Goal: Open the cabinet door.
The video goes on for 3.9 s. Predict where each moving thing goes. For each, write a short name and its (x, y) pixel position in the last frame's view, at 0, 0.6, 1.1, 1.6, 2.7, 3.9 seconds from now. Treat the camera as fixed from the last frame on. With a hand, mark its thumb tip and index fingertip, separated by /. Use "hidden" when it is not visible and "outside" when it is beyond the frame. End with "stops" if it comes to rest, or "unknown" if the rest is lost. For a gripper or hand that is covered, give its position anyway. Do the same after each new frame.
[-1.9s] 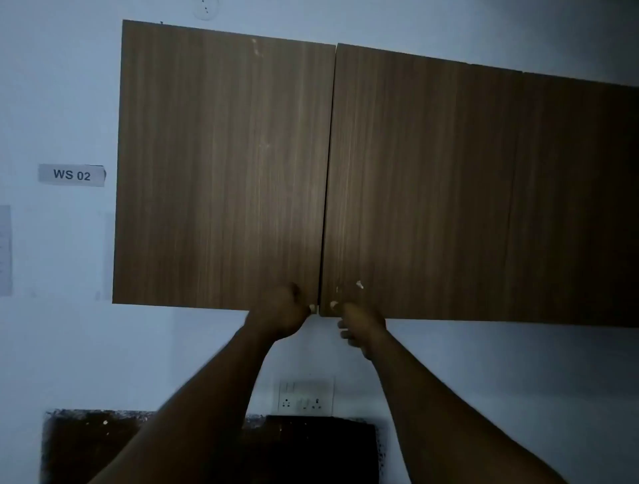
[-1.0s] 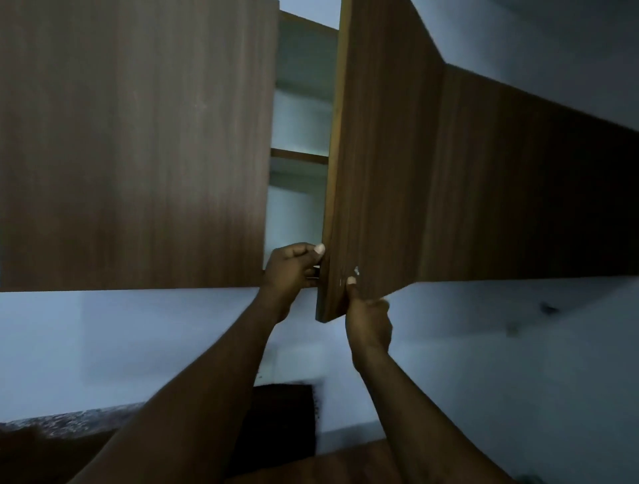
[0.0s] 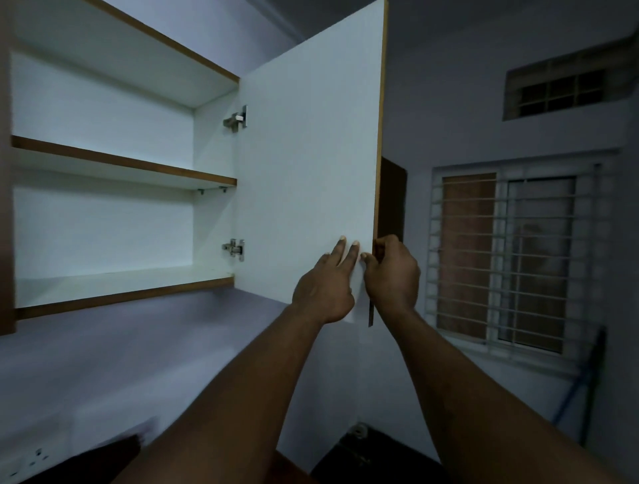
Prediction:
wooden cabinet door: (310, 170) (314, 173) (278, 311) stops
wooden cabinet door: (6, 170) (6, 170) (6, 170) outside hidden hidden
left hand: (350, 289)/(355, 239) (343, 292)/(355, 247) (219, 292)/(221, 294) (26, 309)/(8, 309) outside unknown
right hand: (368, 254)/(377, 245) (370, 263)/(376, 243) (257, 270)/(257, 271) (95, 303)/(93, 307) outside unknown

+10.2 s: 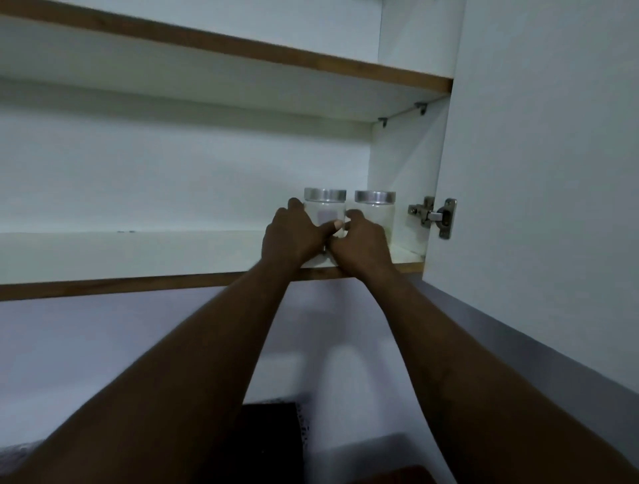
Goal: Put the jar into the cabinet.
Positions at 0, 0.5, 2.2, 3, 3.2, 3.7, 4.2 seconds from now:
silver-lidded jar of cinnamon sticks: hidden hidden (272, 270) (276, 222) (268, 240) stops
left hand: (341, 221)/(301, 210) (322, 257)/(308, 237) (252, 267)/(247, 237) (270, 217)/(247, 210) (247, 317)/(247, 309) outside outside
right hand: (330, 236)/(342, 223) (337, 265)/(339, 259) (265, 278)/(279, 236) (285, 229)/(298, 214) (260, 328)/(265, 318) outside outside

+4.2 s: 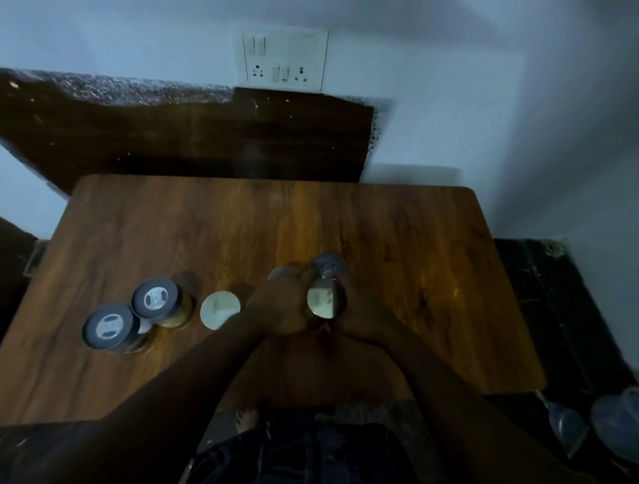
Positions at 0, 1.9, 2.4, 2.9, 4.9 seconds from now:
silver-lidded jar of orange powder: (323, 301) hidden hidden outside outside
silver-lidded jar of dark spice: (283, 274) (283, 274) (279, 210) (272, 75) hidden
left hand: (326, 317)/(321, 269) (280, 213)/(281, 197) unknown

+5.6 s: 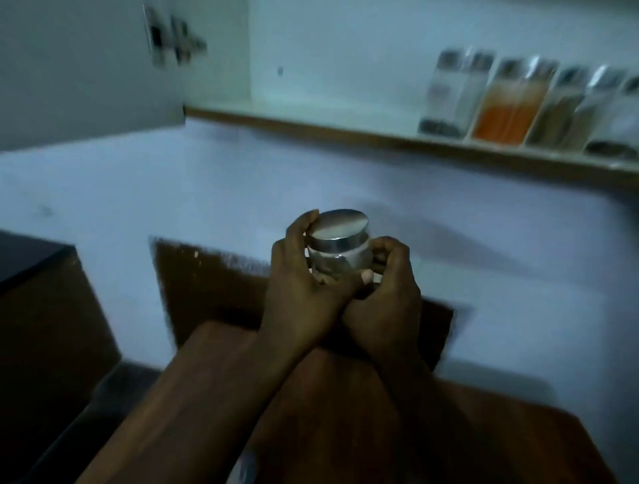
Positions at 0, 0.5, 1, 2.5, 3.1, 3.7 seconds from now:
silver-lidded jar of brown spice: (339, 250) (393, 53) (400, 79) hidden (398, 86) (398, 86)
grey-lidded jar of yellow spice: hidden hidden hidden (243, 446) (288, 123) (332, 74)
left hand: (371, 276)/(321, 210) (400, 56)/(384, 37) (413, 77)/(376, 61) (240, 465)/(243, 410) (287, 123)/(262, 67) (340, 54)/(320, 22)

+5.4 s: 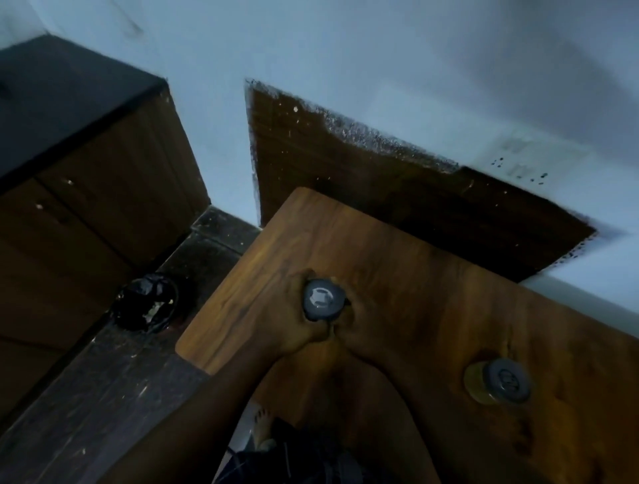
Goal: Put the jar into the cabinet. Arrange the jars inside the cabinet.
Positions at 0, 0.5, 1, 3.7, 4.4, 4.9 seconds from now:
grey-lidded jar of dark spice: (323, 302) outside outside outside stops
grey-lidded jar of tan powder: (497, 381) hidden hidden outside outside outside
left hand: (329, 326)/(324, 283) outside outside unknown

